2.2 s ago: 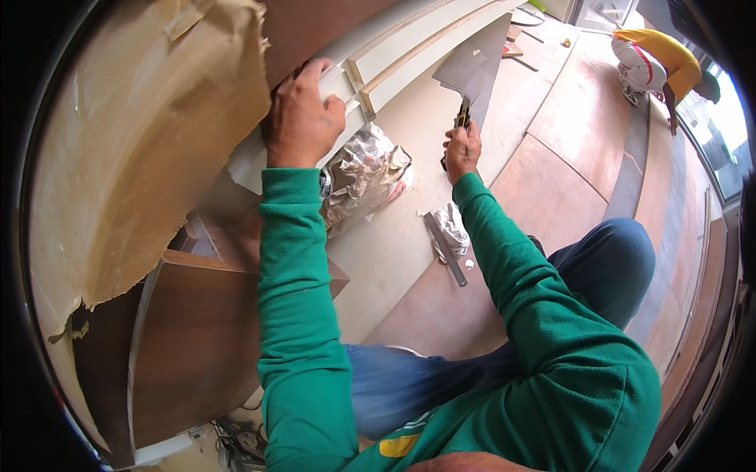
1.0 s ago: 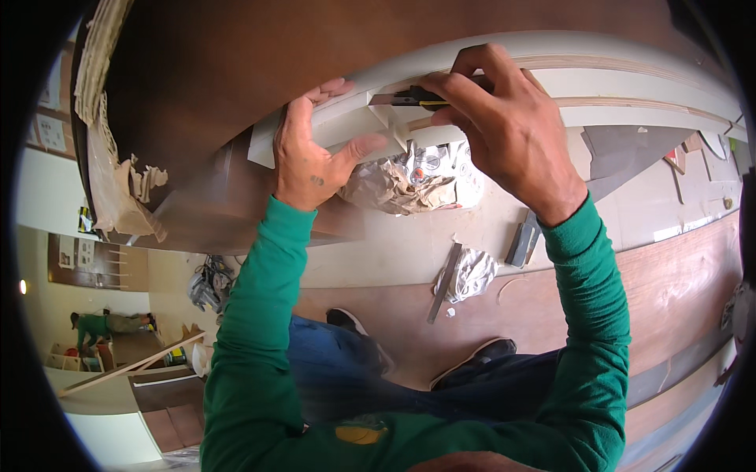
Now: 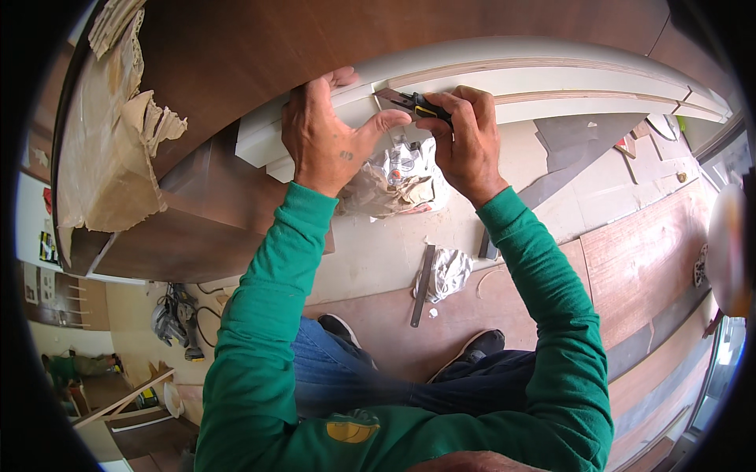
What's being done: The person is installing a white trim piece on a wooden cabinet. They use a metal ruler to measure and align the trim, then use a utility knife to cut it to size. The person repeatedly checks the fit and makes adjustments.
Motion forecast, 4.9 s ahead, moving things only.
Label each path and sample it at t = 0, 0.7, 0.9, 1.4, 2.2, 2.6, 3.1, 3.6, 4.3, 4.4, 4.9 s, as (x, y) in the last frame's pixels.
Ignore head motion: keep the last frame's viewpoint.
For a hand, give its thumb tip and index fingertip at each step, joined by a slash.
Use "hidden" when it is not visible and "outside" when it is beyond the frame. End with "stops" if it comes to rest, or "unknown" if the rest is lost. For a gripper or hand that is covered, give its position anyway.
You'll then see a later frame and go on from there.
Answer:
black and yellow utility knife: (423, 107) (433, 94) (433, 92) (431, 94) (424, 97) (423, 98) (424, 97) (410, 107) stops
left hand: (408, 120)/(341, 73) (362, 102)/(358, 86) (358, 102)/(363, 90) (363, 96)/(356, 89) (359, 117)/(346, 107) (348, 104)/(346, 96) (365, 106)/(347, 88) (381, 115)/(342, 90) (380, 114)/(344, 89) stops
right hand: (423, 119)/(430, 96) (426, 108)/(442, 86) (428, 107)/(443, 86) (424, 108)/(442, 88) (417, 111)/(440, 89) (417, 111)/(440, 90) (416, 111)/(439, 90) (415, 122)/(429, 101) stops

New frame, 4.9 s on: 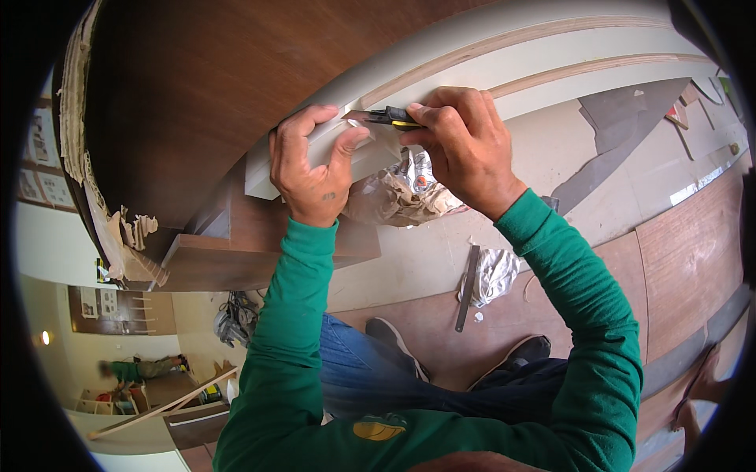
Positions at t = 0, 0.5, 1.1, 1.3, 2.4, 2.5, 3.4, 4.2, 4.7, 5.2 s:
black and yellow utility knife: (399, 118) (402, 117) (401, 118) (399, 118) (395, 126) (394, 125) (504, 280) stops
metal ruler: (468, 288) (468, 288) (468, 288) (468, 288) (468, 288) (468, 288) (468, 288) (460, 286) (405, 125) (377, 117)
thin white trim strip: (354, 123) (355, 122) (358, 126) (359, 125) (362, 129) (361, 126) hidden hidden hidden (366, 133)
left hand: (369, 128)/(330, 112) (370, 128)/(336, 112) (359, 128)/(334, 116) (356, 130)/(334, 117) (348, 128)/(337, 120) (345, 126)/(335, 117) (345, 118)/(343, 113) (368, 116)/(356, 110) (285, 138)/(307, 101) (330, 112)/(321, 99)
right hand: (408, 132)/(420, 114) (406, 132)/(421, 117) (411, 132)/(410, 115) (412, 133)/(411, 117) (418, 130)/(418, 133) (416, 129)/(415, 126) (503, 256)/(513, 252) (479, 259)/(477, 262) (467, 124)/(476, 116) (455, 119)/(458, 113)

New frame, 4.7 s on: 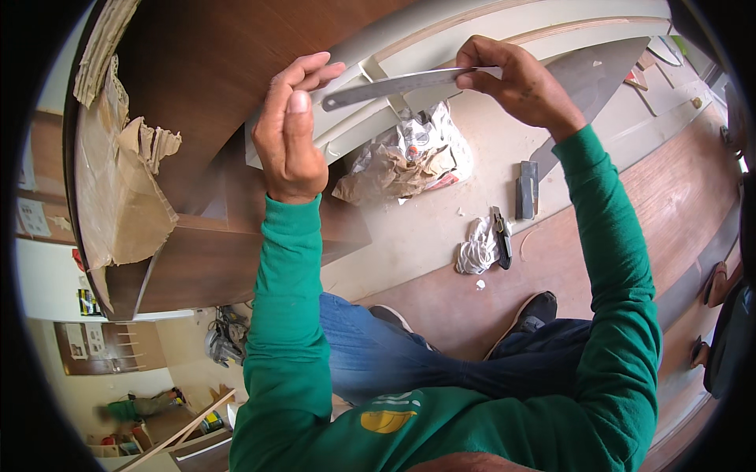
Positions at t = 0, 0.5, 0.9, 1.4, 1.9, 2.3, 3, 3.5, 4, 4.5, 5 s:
metal ruler: (408, 83) (385, 74) (390, 74) (391, 75) (389, 72) (389, 75) (394, 76) (394, 79) (393, 83) (399, 79) (415, 75)
left hand: (306, 86)/(322, 60) (342, 70)/(327, 65) (338, 66)/(322, 61) (338, 57)/(327, 54) (331, 54)/(322, 57) (334, 55)/(324, 58) (341, 56)/(327, 66) (338, 62)/(329, 66) (339, 68)/(330, 69) (338, 64)/(331, 65) (339, 60)/(333, 66)
right hand: (458, 82)/(465, 76) (446, 81)/(447, 77) (448, 87)/(446, 88) (442, 92)/(441, 95) (435, 90)/(439, 93) (432, 94)/(443, 101) (430, 97)/(457, 112) (424, 104)/(458, 125) (426, 110)/(459, 127) (429, 104)/(459, 116) (440, 94)/(487, 107)

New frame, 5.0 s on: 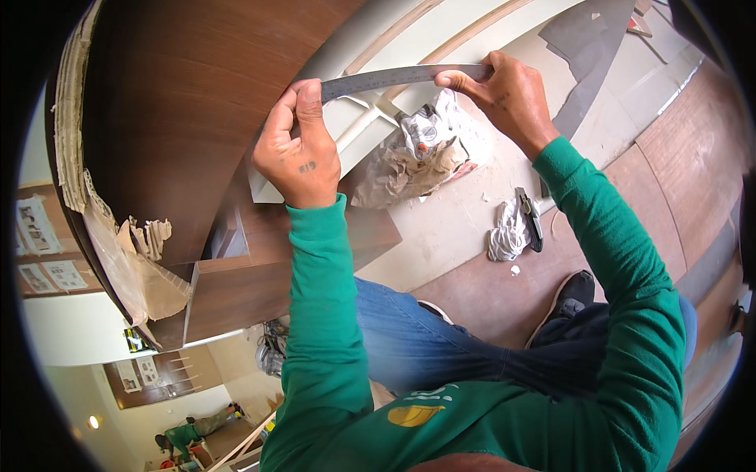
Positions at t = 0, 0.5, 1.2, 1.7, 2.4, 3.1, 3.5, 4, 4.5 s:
metal ruler: (397, 76) (393, 63) (385, 54) (386, 58) (384, 72) (388, 68) (389, 80) stops
left hand: (313, 80)/(312, 85) (314, 94)/(309, 100) (333, 89)/(318, 79) (330, 92)/(318, 83) (323, 96)/(315, 87) (321, 92)/(313, 84) (318, 102)/(307, 87) (319, 97)/(311, 83) (336, 85)/(313, 76)
right hand: (434, 86)/(489, 87) (436, 58)/(489, 30) (430, 35)/(487, 5) (438, 30)/(458, 10) (438, 48)/(462, 40) (448, 43)/(469, 38) (449, 60)/(467, 58) (435, 71)/(455, 67) (435, 75)/(467, 66)

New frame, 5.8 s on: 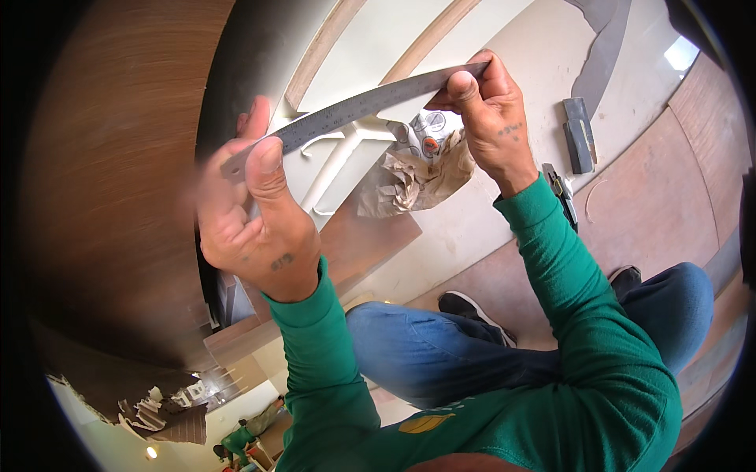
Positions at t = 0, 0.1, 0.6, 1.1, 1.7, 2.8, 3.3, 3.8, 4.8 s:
metal ruler: (357, 106) (359, 110) (350, 93) (349, 106) (344, 112) (347, 114) (486, 17) (560, 59) (558, 42)
thin white trim strip: (323, 138) (323, 138) (323, 138) (323, 138) (323, 138) (323, 138) (323, 138) (307, 130) (326, 154)
left hand: (267, 131)/(254, 138) (274, 134)/(260, 140) (259, 124)/(254, 120) (261, 128)/(258, 132) (257, 131)/(253, 130) (260, 138)/(259, 138) (315, 172)/(253, 150) (316, 136)/(306, 134) (343, 131)/(318, 130)
right hand: (458, 70)/(451, 75) (458, 80)/(453, 84) (440, 65)/(434, 69) (442, 80)/(438, 80) (443, 82)/(440, 89) (439, 79)/(436, 86) (544, 53)/(517, 51) (575, 87)/(565, 89) (572, 75)/(560, 76)

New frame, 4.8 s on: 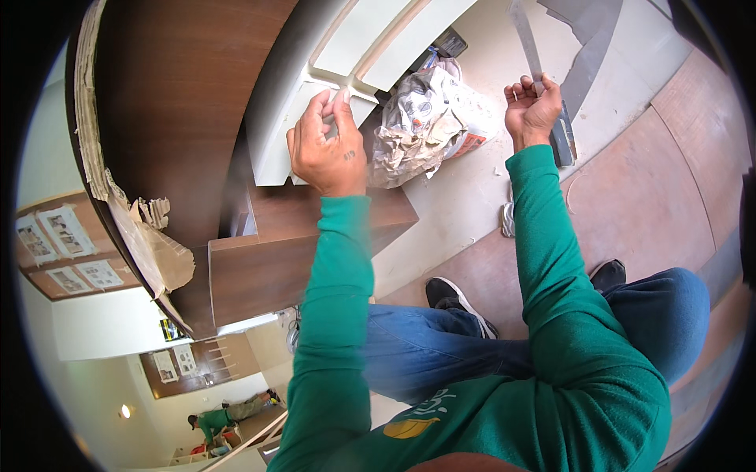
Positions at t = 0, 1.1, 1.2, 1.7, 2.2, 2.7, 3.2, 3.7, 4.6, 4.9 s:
metal ruler: (530, 50) (450, 57) (416, 68) (359, 67) (351, 68) (352, 71) (350, 75) (350, 78) (350, 82) (347, 84)
left hand: (346, 99)/(329, 96) (316, 117)/(294, 110) (305, 121)/(265, 109) (315, 84)/(290, 85) (309, 81)/(286, 91) (313, 82)/(292, 93) (306, 85)/(287, 93) (306, 86)/(287, 94) stops
right hand: (544, 76)/(534, 78) (518, 52)/(506, 57) (489, 46)/(484, 52) (420, 46)/(432, 55) (400, 53)/(440, 67) (402, 52)/(436, 63) (404, 54)/(424, 63) (412, 60)/(426, 70) (410, 61)/(426, 76) (414, 64)/(425, 78)

